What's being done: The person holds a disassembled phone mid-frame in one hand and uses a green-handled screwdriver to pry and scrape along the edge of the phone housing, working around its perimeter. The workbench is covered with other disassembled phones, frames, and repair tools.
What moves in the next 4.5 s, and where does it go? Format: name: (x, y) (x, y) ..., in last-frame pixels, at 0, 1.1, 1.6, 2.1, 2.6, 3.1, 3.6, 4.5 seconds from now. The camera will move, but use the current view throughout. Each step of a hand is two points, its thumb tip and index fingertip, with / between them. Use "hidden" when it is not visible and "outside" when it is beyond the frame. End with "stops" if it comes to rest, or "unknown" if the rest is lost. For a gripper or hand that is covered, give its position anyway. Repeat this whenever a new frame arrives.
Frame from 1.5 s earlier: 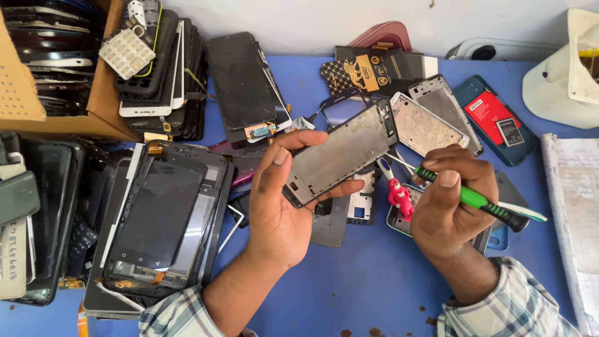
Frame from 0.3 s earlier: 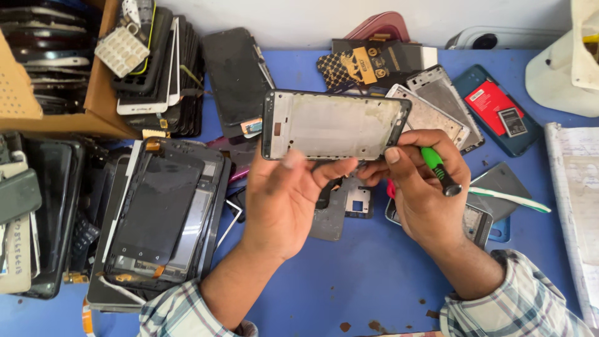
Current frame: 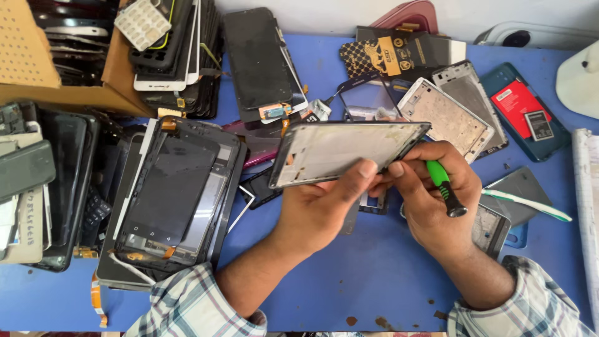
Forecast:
black-edged phone mid-frame with silver plate: (348, 152) (302, 139) (301, 140) (291, 132) (289, 130) stops
green and black screwdriver: (437, 174) (445, 206) (435, 202) (433, 205) (428, 206) (413, 200) (412, 210) (407, 209)
left hand: (365, 167)/(375, 151) (340, 140)/(355, 124) (338, 141)/(352, 126) (331, 134)/(347, 117) (328, 132)/(348, 118) (326, 134)/(337, 117) (322, 129)/(339, 109) (324, 131)/(341, 111)
right hand: (397, 166)/(406, 157) (444, 200)/(415, 164) (418, 186)/(402, 163) (419, 189)/(402, 166) (410, 189)/(392, 169) (391, 177)/(386, 164) (392, 192)/(390, 171) (382, 187)/(380, 172)

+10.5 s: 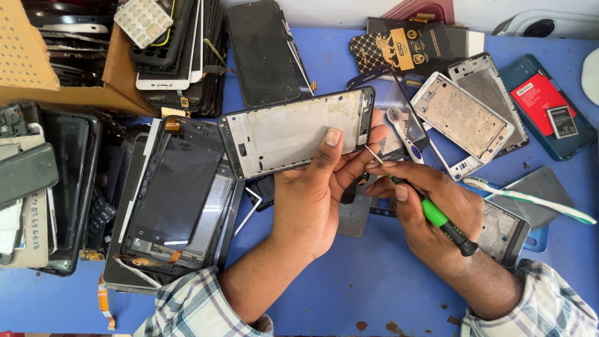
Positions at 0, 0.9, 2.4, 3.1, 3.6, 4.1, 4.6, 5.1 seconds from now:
right hand: (399, 182)/(391, 166) (405, 190)/(397, 171) (399, 181)/(396, 169) (402, 180)/(400, 171) (404, 184)/(400, 172) (405, 181)/(400, 169) (406, 182)/(397, 169) (412, 188)/(406, 170)

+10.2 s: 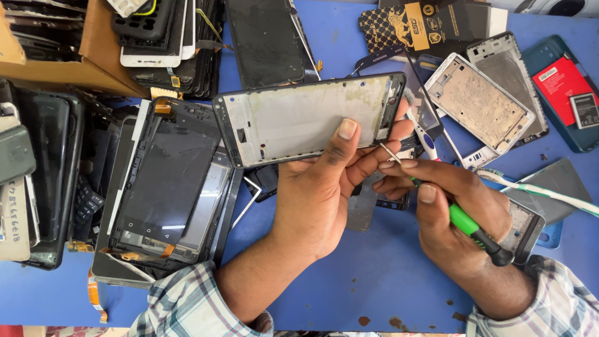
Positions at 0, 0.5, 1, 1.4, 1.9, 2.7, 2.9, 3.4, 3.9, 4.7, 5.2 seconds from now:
black-edged phone mid-frame with silver plate: (309, 119) (311, 124) (313, 123) (311, 120) (309, 118) (312, 126) (311, 125) (312, 122) (322, 122) stops
green and black screwdriver: (455, 213) (462, 212) (462, 214) (466, 213) (472, 212) (463, 211) (465, 212) (472, 203) (473, 199) (481, 201) (476, 204)
left hand: (350, 126)/(374, 106) (350, 130)/(379, 111) (348, 128)/(376, 111) (345, 125)/(377, 111) (346, 122)/(375, 105) (352, 129)/(374, 107) (350, 129)/(376, 108) (350, 125)/(375, 108) (358, 130)/(386, 125) (354, 126)/(382, 119) (356, 128)/(388, 126)
right hand: (428, 184)/(417, 160) (437, 189)/(427, 161) (435, 187)/(422, 164) (440, 187)/(424, 165) (456, 196)/(435, 166) (437, 182)/(422, 161) (436, 183)/(420, 161) (444, 179)/(421, 164) (452, 180)/(422, 169) (466, 177)/(435, 167) (457, 180)/(427, 170)

